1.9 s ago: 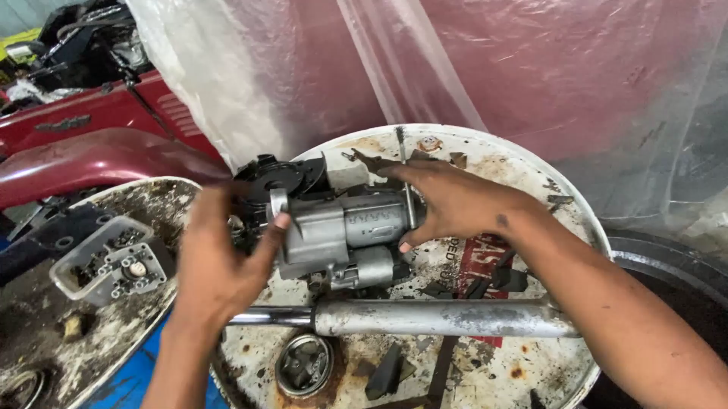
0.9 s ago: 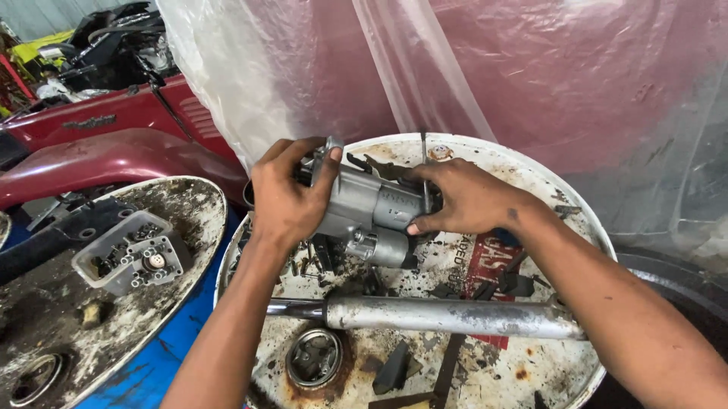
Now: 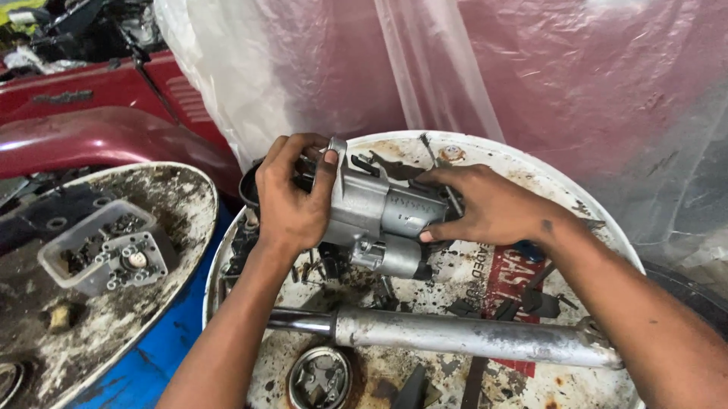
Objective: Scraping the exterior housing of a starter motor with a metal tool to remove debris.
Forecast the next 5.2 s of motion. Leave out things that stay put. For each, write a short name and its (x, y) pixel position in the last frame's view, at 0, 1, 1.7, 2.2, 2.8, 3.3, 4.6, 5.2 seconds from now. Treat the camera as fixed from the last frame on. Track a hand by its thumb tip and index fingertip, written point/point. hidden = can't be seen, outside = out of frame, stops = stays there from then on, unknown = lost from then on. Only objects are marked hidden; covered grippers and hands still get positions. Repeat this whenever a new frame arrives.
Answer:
silver starter motor: (372, 212) (358, 229) (368, 222) (373, 228) (366, 223) stops
thin metal scraping tool: (445, 182) (469, 184) (426, 263) (429, 223) (411, 243) (434, 222) (510, 166) (421, 221)
left hand: (328, 147)/(328, 144) (322, 178)/(332, 189) (337, 174)/(350, 168) stops
right hand: (426, 234)/(423, 188) (451, 166)/(409, 182) (391, 271)/(387, 254) (403, 222)/(404, 241) (388, 247)/(393, 243) (404, 220)/(394, 221) (476, 148)/(446, 173) (398, 217)/(368, 219)

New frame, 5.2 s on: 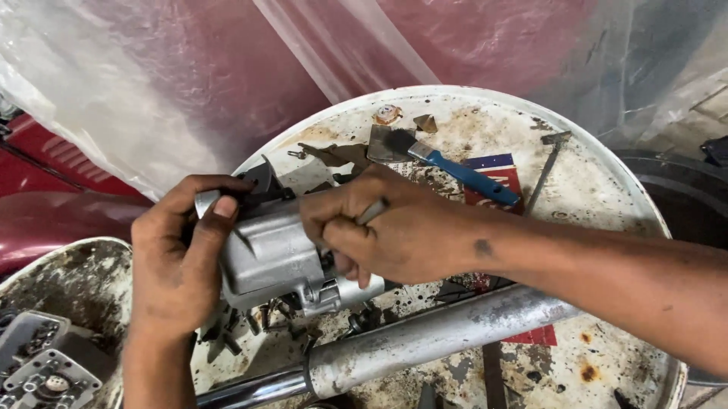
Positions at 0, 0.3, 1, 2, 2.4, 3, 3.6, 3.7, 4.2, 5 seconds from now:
silver starter motor: (296, 244) (300, 245) (299, 248) (299, 254) (295, 258) (296, 261) (296, 253) (299, 253) (296, 252) (295, 246)
thin metal scraping tool: (362, 218) (369, 204) (389, 196) (369, 216) (350, 247) (381, 220) (402, 201) (402, 204) (376, 238) (366, 254)
left hand: (231, 204)/(249, 190) (232, 201)/(250, 188) (230, 204)/(249, 193) (221, 204)/(239, 216) (216, 209)/(235, 222) (215, 216)/(235, 229) (215, 209)/(237, 216) (216, 214)/(240, 216) (215, 211)/(236, 224) (223, 210)/(241, 211)
right hand: (330, 226)/(298, 240) (331, 204)/(342, 248) (334, 201)/(304, 185) (323, 214)/(314, 246) (311, 241)/(294, 255) (339, 226)/(344, 258) (344, 211)/(374, 235) (350, 217)/(361, 241) (324, 242)/(357, 261) (352, 239)/(345, 247)

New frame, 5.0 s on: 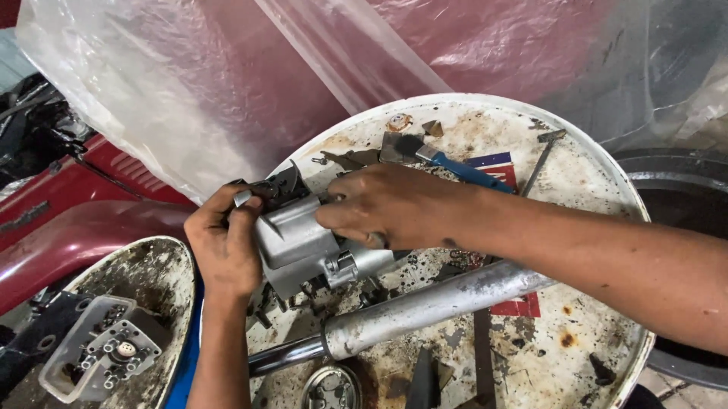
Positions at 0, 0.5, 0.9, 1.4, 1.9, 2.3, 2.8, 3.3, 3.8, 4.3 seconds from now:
thin metal scraping tool: (370, 237) (377, 188) (377, 208) (379, 166) (399, 179) (400, 214) (395, 178) (395, 184) (392, 204) (387, 195)
right hand: (358, 225)/(352, 231) (348, 186)/(343, 210) (350, 203)/(343, 221) (341, 207)/(332, 221) (372, 192)/(362, 194) (377, 228)/(371, 226) (365, 203)/(385, 230) (360, 195)/(345, 198) (375, 224)/(371, 219) (360, 209)/(363, 224)

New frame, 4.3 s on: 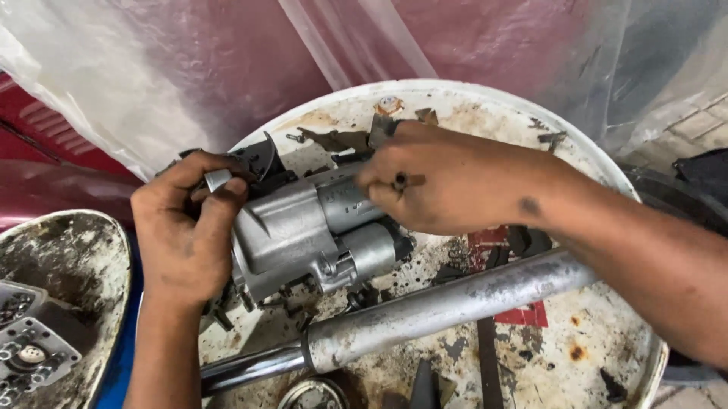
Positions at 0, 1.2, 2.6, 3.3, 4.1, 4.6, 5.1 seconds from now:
silver starter motor: (315, 225) (305, 223) (336, 175) (327, 172) (343, 150) (336, 162) (347, 156)
thin metal scraping tool: (398, 182) (416, 158) (470, 45) (395, 106) (393, 65) (393, 90) (400, 81)
left hand: (234, 185)/(251, 183) (243, 190)/(240, 181) (301, 193)/(283, 171) (320, 221)/(258, 119) (353, 217)/(311, 142) (341, 240)/(299, 143) (359, 233)/(325, 156)
right hand: (368, 197)/(364, 214) (377, 172)/(412, 208) (430, 22)/(377, 18) (388, 183)/(366, 104) (392, 145)/(369, 65) (414, 150)/(366, 70) (409, 147)/(381, 89)

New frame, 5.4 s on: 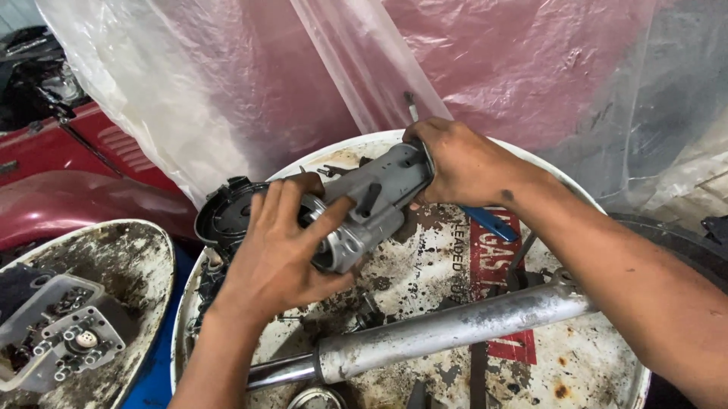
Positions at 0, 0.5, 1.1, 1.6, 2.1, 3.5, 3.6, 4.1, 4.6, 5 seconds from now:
silver starter motor: (364, 202) (364, 209) (361, 213) (349, 215) (348, 216) (358, 215) (361, 206) (358, 215) (348, 199) (349, 204)
thin metal scraping tool: (421, 136) (410, 130) (424, 127) (410, 211) (432, 175) (459, 181) (406, 262) (437, 193) (430, 224) (432, 209)
left hand: (360, 273)/(353, 199) (350, 293)/(336, 216) (361, 292)/(337, 214) (366, 289)/(308, 164) (369, 288)/(319, 162) (362, 275)/(321, 170) (361, 272)/(322, 167) (362, 273)/(323, 172) (356, 260)/(320, 169) (359, 256)/(317, 160)
right hand: (420, 204)/(409, 142) (414, 209)/(403, 146) (406, 187)/(398, 131) (377, 196)/(349, 196) (399, 162)/(390, 196) (409, 184)/(380, 203) (382, 237)/(385, 258) (386, 187)/(368, 215) (391, 225)/(366, 249) (397, 193)/(399, 229)

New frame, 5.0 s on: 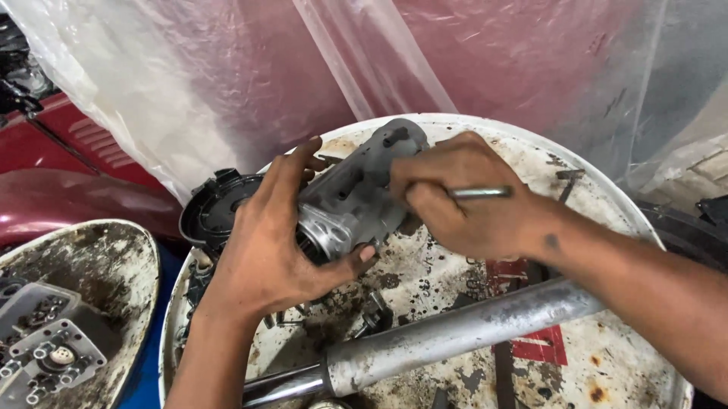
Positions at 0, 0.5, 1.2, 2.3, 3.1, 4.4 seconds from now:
silver starter motor: (356, 191) (349, 192) (350, 180) (334, 177) (333, 186) (305, 195)
thin metal scraping tool: (455, 193) (457, 146) (391, 249) hidden hidden (453, 192)
left hand: (370, 250)/(317, 141) (370, 248)/(322, 141) (367, 240)/(305, 136) (345, 204)/(283, 135) (326, 183)/(268, 132) (265, 181)/(274, 143)
right hand: (414, 177)/(415, 218) (431, 136)/(430, 179) (371, 224)/(368, 202) (403, 229)/(349, 157) (406, 242)/(352, 172) (407, 182)/(386, 213)

